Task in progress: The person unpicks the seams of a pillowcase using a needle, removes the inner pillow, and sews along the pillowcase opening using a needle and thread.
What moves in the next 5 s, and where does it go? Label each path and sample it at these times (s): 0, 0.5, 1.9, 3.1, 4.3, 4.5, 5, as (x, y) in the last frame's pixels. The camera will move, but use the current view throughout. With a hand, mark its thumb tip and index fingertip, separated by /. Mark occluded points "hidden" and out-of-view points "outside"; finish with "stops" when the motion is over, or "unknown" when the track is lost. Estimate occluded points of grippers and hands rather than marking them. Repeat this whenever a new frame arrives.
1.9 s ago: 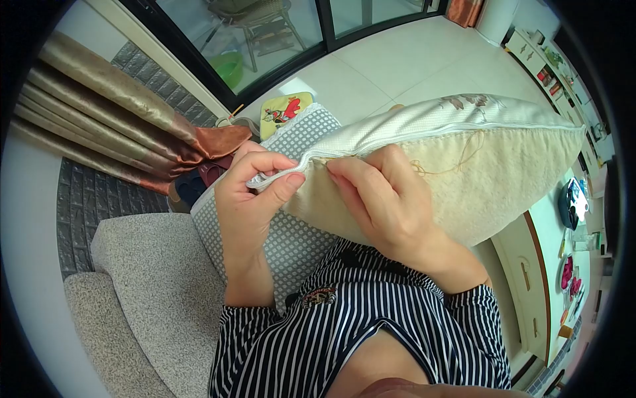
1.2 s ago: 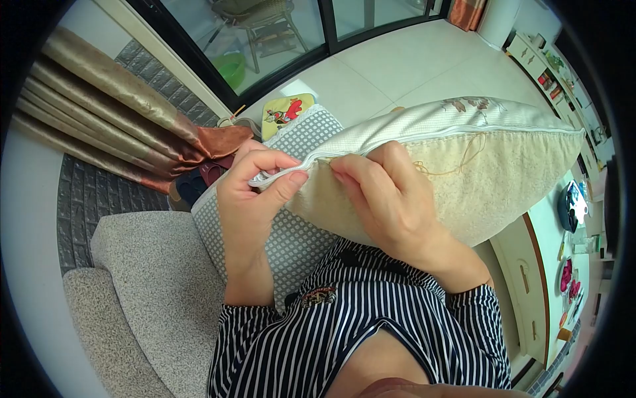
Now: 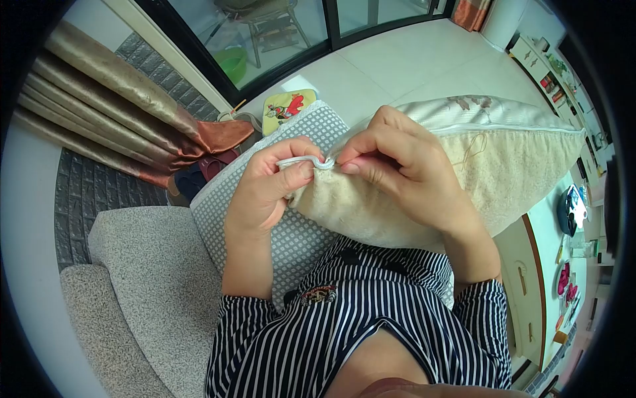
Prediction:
sewing needle with orange thread: (334, 164) (337, 165) (326, 158) (339, 153) (345, 157) (344, 157) (348, 148)
left hand: (307, 167)/(319, 161) (314, 169)/(320, 158) (317, 166)/(297, 163) (284, 161)/(269, 138) (304, 150)/(292, 134) (312, 152)/(305, 131) (314, 145)/(308, 129)
right hand: (352, 167)/(352, 157) (361, 166)/(354, 155) (347, 181)/(344, 155) (366, 152)/(354, 139) (359, 158)/(361, 148) (357, 158)/(358, 148) (376, 148)/(371, 137)

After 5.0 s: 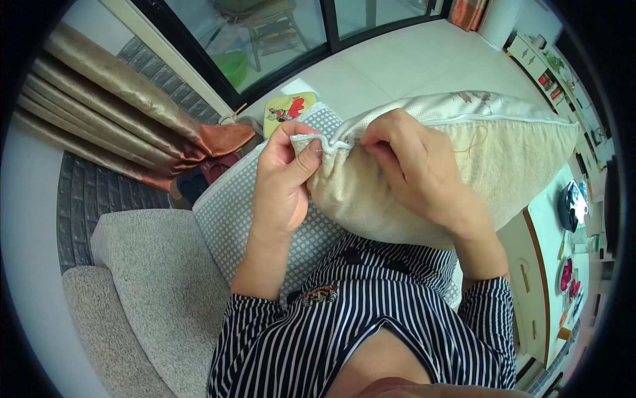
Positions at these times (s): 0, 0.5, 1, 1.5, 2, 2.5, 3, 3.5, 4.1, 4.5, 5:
cream pillow with floral zippered cover: (465, 167) (462, 168) (467, 168) (471, 171) (491, 181) (454, 177) (456, 177) (498, 179) (495, 182) stops
sewing needle with orange thread: (350, 145) (346, 145) (354, 148) (337, 146) (366, 133) (554, 189) (597, 233) (387, 160) (364, 150) (357, 154) (357, 152)
left hand: (317, 143)/(311, 128) (320, 147)/(312, 139) (336, 149)/(323, 141) (335, 144)/(324, 135) (360, 117)/(358, 118) (323, 110)/(338, 101) (304, 118)/(313, 107) (299, 141)/(323, 123) (322, 162)/(311, 143) (341, 169)/(310, 160) (339, 169)/(314, 159)
right hand: (377, 146)/(372, 134) (362, 144)/(368, 136) (368, 152)/(374, 143) (350, 171)/(354, 153) (380, 135)/(394, 122) (597, 197)/(588, 200) (601, 251)/(601, 234) (406, 194)/(408, 161) (396, 183)/(384, 153) (390, 188)/(374, 156) (385, 181)/(378, 154)

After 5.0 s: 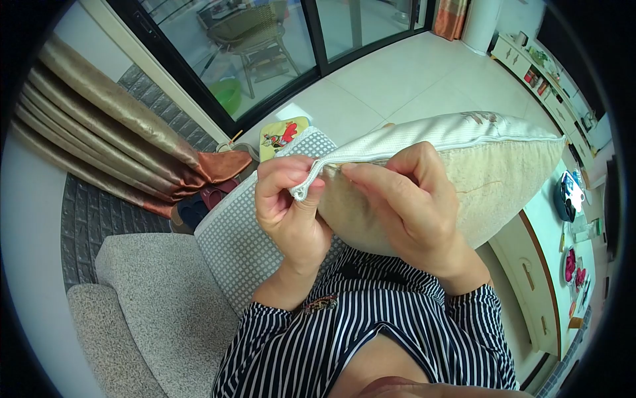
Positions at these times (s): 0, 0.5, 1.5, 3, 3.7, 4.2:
cream pillow with floral zippered cover: (459, 177) (459, 179) (457, 177) (467, 183) (441, 184) (455, 185)
sewing needle with orange thread: (336, 168) (335, 171) (330, 171) (335, 177) (314, 183) (303, 178)
left hand: (322, 184)/(300, 178) (319, 187)/(292, 177) (320, 189)/(296, 182) (312, 183)/(291, 168) (324, 191)/(307, 200) (328, 188)/(306, 190)
right hand: (364, 192)/(352, 168) (358, 193)/(352, 166) (360, 191)/(347, 167) (363, 186)/(351, 168) (338, 207)/(343, 189) (352, 203)/(351, 184)

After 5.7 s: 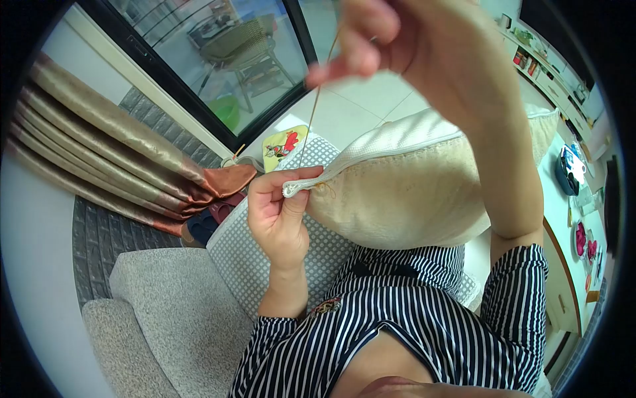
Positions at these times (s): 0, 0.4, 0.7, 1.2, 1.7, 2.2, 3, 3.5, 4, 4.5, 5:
cream pillow with floral zippered cover: (412, 181) (409, 182) (414, 180) (422, 175) (418, 177) (459, 170) (437, 171) (401, 187) stops
sewing needle with orange thread: (372, 40) (463, 168) (493, 259) (499, 340) (504, 343) (319, 177) (290, 199) (379, 83) (359, 118) (401, 109) (398, 110)
left hand: (303, 192)/(290, 175) (293, 188)/(282, 175) (304, 192)/(281, 183) (304, 198)/(312, 186) (275, 185)/(289, 181) (286, 219)/(303, 221) (299, 202)/(310, 189) (256, 221)/(266, 230) (235, 240)/(270, 202) (272, 215)/(267, 195) (311, 225)/(299, 204)

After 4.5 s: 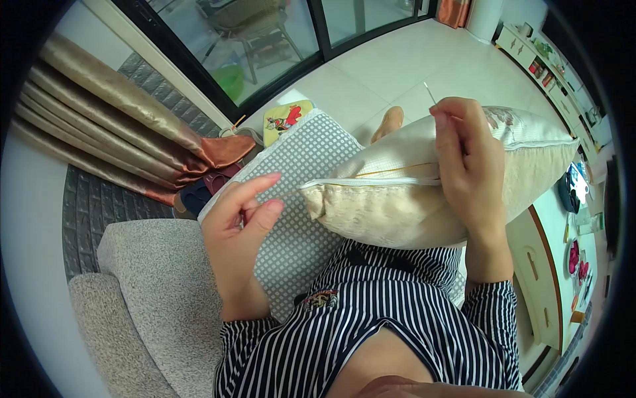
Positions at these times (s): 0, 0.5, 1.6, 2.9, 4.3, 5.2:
cream pillow with floral zippered cover: (422, 181) (422, 184) (494, 195) (468, 180) (456, 189) (457, 196)
sewing needle with orange thread: (430, 95) (428, 95) (590, 146) hidden hidden hidden
left hand: (268, 198)/(265, 174) (313, 214)/(301, 189) (326, 210)/(319, 213) (401, 236)/(397, 222) (436, 272)/(423, 262) (440, 305)/(426, 296)
right hand: (442, 121)/(440, 106) (439, 123)/(437, 108) (589, 159)/(582, 151) unknown

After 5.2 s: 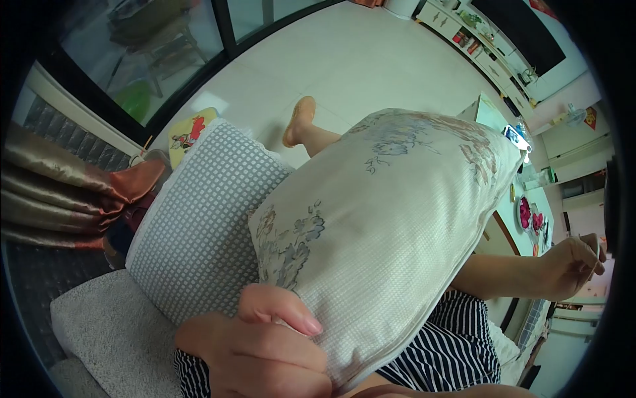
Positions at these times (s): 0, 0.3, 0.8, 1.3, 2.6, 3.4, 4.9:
cream pillow with floral zippered cover: (383, 234) (384, 225) (374, 220) (370, 216) (354, 206) (349, 197) (128, 266)
sewing needle with orange thread: (588, 247) (585, 241) (584, 231) (583, 220) (583, 214) (578, 206) (510, 149)
left hand: outside outside outside (345, 392)/(325, 391) (335, 391)/(315, 378) (233, 262)/(246, 281) (77, 323)/(77, 323)
right hand: (598, 263)/(596, 262) (598, 258)/(594, 259) (595, 247)/(592, 249) (595, 237)/(594, 236) (594, 231)/(594, 228) (590, 220)/(584, 226) (511, 165)/(505, 152)

